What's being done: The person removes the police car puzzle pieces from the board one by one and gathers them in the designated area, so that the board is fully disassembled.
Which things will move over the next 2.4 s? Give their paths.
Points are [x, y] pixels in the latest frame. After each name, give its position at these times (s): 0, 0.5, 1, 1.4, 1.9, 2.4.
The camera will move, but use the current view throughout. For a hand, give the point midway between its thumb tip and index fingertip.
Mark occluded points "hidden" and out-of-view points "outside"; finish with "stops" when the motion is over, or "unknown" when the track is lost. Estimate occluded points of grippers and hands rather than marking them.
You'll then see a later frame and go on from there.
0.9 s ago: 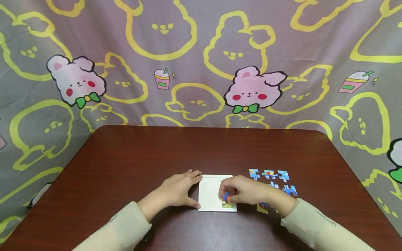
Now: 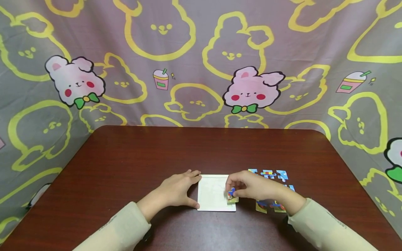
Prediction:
blue and yellow-green corner puzzle piece: [232, 196] [247, 193] [269, 190] [282, 191] [297, 197] [298, 205]
right hand: [230, 196] [244, 193] [265, 189] [280, 189] [294, 195] [295, 201]

